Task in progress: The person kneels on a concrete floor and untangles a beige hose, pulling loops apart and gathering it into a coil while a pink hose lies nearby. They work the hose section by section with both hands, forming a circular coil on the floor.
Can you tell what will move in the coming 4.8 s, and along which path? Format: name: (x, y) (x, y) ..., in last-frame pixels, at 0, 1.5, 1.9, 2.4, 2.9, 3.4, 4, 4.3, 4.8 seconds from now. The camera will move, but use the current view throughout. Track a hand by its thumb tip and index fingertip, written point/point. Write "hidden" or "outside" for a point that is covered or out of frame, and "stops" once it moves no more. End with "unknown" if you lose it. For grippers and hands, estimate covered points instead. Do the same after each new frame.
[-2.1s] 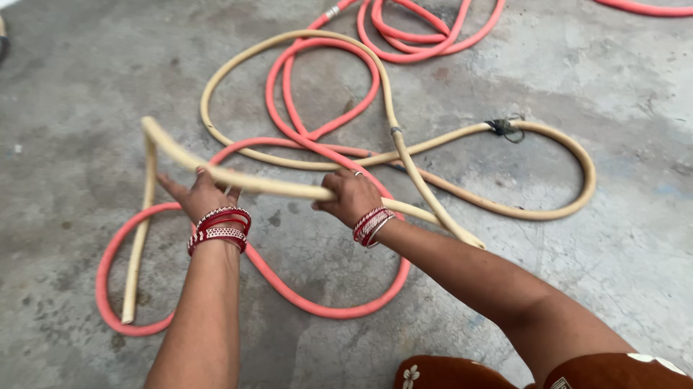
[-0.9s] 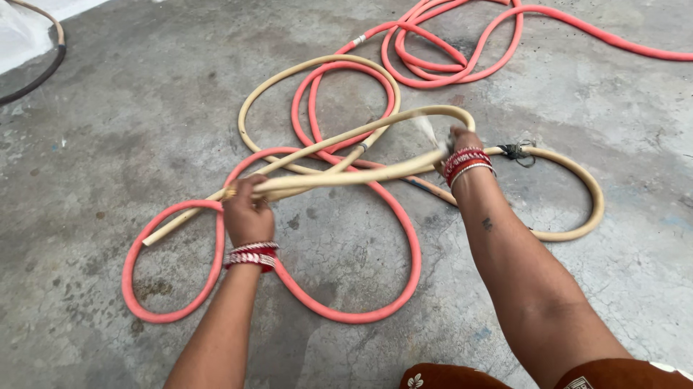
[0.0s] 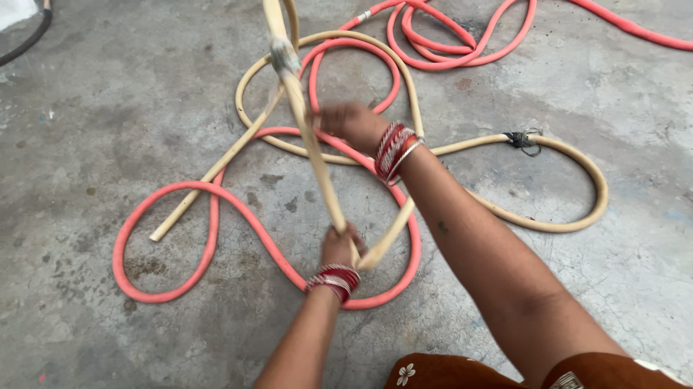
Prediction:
beige hose: (316, 162) (299, 162) (290, 237) (310, 251) (231, 215) (241, 281) (333, 336) (345, 355) (267, 353)
left hand: (350, 222)/(352, 228) (255, 186)/(254, 181) (261, 257)/(271, 243) (305, 287)/(306, 274) (168, 202)/(174, 194) (176, 292)/(175, 295) (283, 339)/(282, 342) (310, 337)/(307, 335) (224, 343)/(233, 321)
right hand: (317, 124)/(305, 115) (327, 176)/(340, 169) (330, 250)/(335, 231) (355, 258)/(343, 248) (263, 242)/(276, 228) (285, 297)/(295, 282) (247, 265)/(265, 264) (249, 256)/(267, 261) (217, 252)/(222, 246)

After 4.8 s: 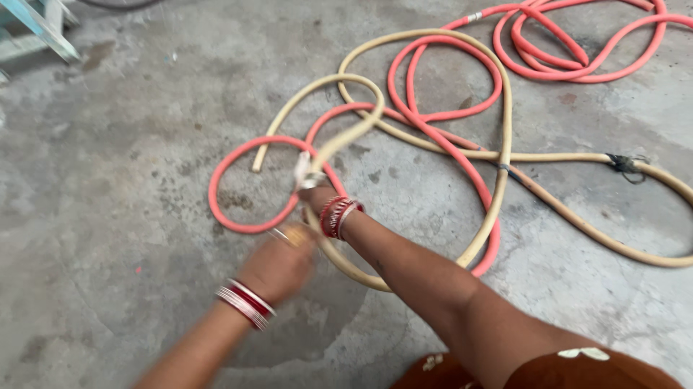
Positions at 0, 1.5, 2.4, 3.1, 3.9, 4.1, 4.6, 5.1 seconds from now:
beige hose: (346, 266) (332, 318) (346, 329) stops
pink hose: (420, 123) (420, 123) (416, 120) (411, 118) (317, 169) (344, 118) (409, 113) (390, 105)
left hand: (304, 256)/(313, 242) (258, 299)/(232, 271) (325, 244)/(296, 225) (288, 212)/(284, 215) (324, 243)/(318, 212) (312, 183)/(298, 160) (242, 214)/(229, 186) (236, 258)/(230, 236)
right hand: (297, 191)/(300, 190) (304, 301)/(300, 259) (345, 248)/(362, 215) (324, 298)/(315, 284) (315, 91)/(284, 116) (387, 18)/(363, 28) (280, 113)/(291, 79) (315, 276)/(317, 246)

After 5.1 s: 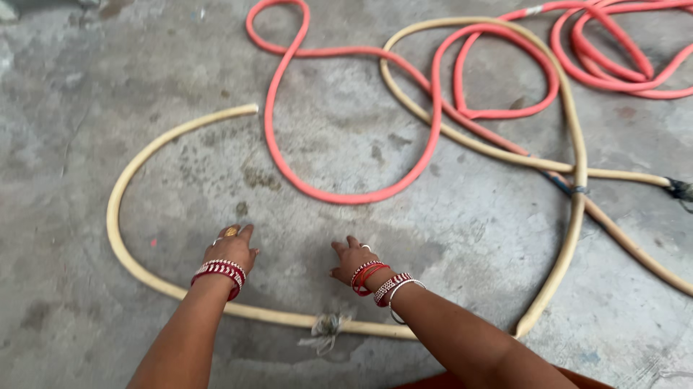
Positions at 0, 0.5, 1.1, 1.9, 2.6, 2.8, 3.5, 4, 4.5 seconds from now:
beige hose: (363, 327) (278, 305) (267, 309) (212, 225) (246, 354) (231, 332) (267, 303) (303, 313) (313, 319)
left hand: (255, 248)/(249, 224) (262, 297)/(249, 268) (211, 275)/(168, 263) (231, 241)/(222, 246) (171, 270)/(160, 248) (131, 252)/(100, 240) (199, 247)/(156, 248) (275, 311)/(268, 278) (321, 294)/(303, 273)
right hand: (334, 275)/(337, 243) (289, 311)/(298, 274) (298, 315)/(302, 272) (235, 277)/(231, 245) (225, 130)/(227, 94) (177, 124)/(203, 92) (183, 135)/(191, 99) (363, 245)/(356, 235) (320, 280)/(330, 263)

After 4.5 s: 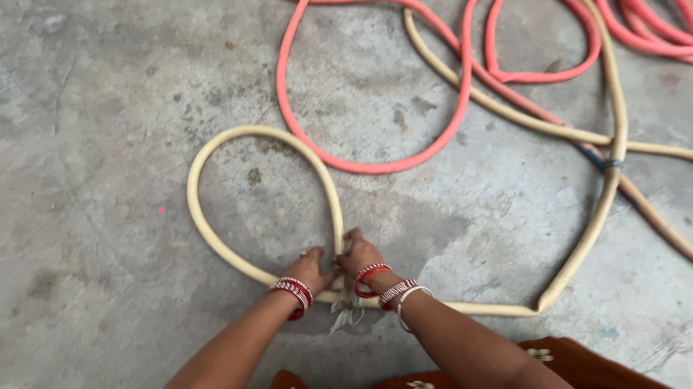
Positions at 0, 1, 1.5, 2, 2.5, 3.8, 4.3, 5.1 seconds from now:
beige hose: (330, 296) (382, 308) (376, 301) (374, 304) (376, 317) (378, 315) (381, 338) (431, 275)
pink hose: (466, 63) (478, 53) (425, 162) stops
left hand: (340, 272)/(320, 249) (347, 279)/(337, 244) (353, 274)/(337, 239) (337, 269)/(339, 238) (361, 294)/(349, 259) (362, 284)/(354, 251) (365, 315)/(363, 288) (416, 362)/(407, 301)
right hand: (338, 258)/(347, 239) (363, 156)/(358, 158) (340, 200)/(343, 175) (342, 207)/(340, 201) (352, 273)/(352, 252) (357, 274)/(358, 244) (376, 324)/(381, 279) (412, 344)/(410, 300)

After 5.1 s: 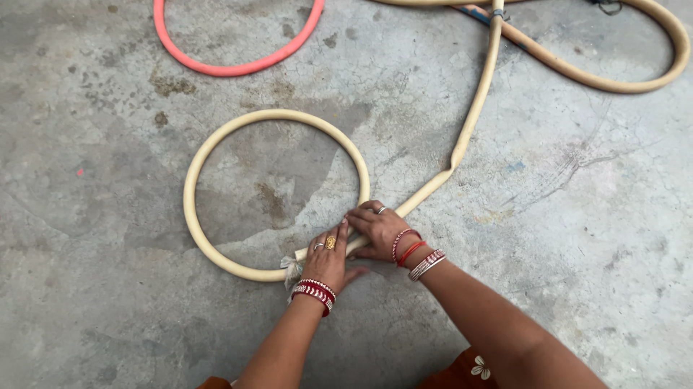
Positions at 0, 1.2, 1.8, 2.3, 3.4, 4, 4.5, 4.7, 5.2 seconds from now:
beige hose: (363, 189) (360, 186) (363, 190) (371, 187) (383, 182) (380, 190) stops
left hand: (363, 271)/(344, 218) (352, 243)/(342, 218) (293, 256)/(313, 247) (353, 261)/(338, 232) (359, 248)/(352, 224) (357, 245)/(350, 222) (359, 243)/(353, 221) (362, 240)/(351, 221) (362, 240)/(351, 227)
right hand: (358, 256)/(349, 217) (354, 241)/(347, 215) (349, 258)/(344, 227) (354, 258)/(347, 226) (356, 247)/(357, 218) (379, 234)/(391, 204) (392, 233)/(391, 222) (393, 230)/(384, 215) (381, 235)/(382, 217)

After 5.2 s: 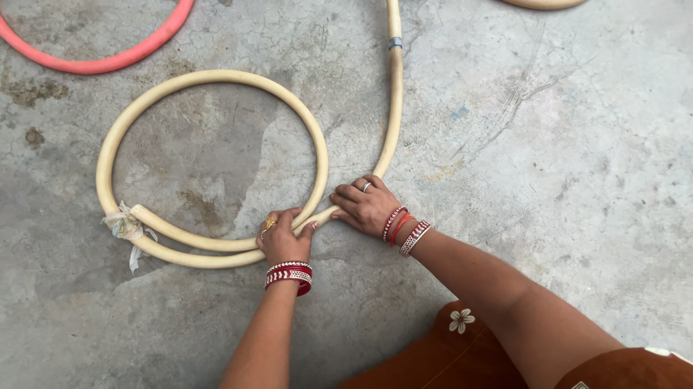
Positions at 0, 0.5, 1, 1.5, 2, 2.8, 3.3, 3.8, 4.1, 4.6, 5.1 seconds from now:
beige hose: (322, 162) (319, 143) (329, 149) (322, 151) (328, 159) (321, 153) (329, 154) (313, 149) (320, 155) (308, 152) (312, 155)
left hand: (316, 224)/(301, 213) (315, 227)/(304, 217) (304, 252)/(281, 224) (307, 249)/(292, 229) (298, 265)/(268, 244) (295, 271)/(269, 248) (331, 244)/(303, 219) (313, 253)/(286, 232) (306, 253)/(280, 229) (307, 245)/(279, 217) (291, 262)/(273, 232)
right hand: (335, 216)/(332, 196) (336, 221)/(316, 179) (309, 234)/(315, 204) (316, 242)/(304, 209) (307, 247)/(316, 213) (317, 239)/(315, 201) (315, 245)/(313, 208) (323, 234)/(312, 197) (310, 241)/(308, 205) (296, 239)/(292, 204) (289, 261)/(288, 225)

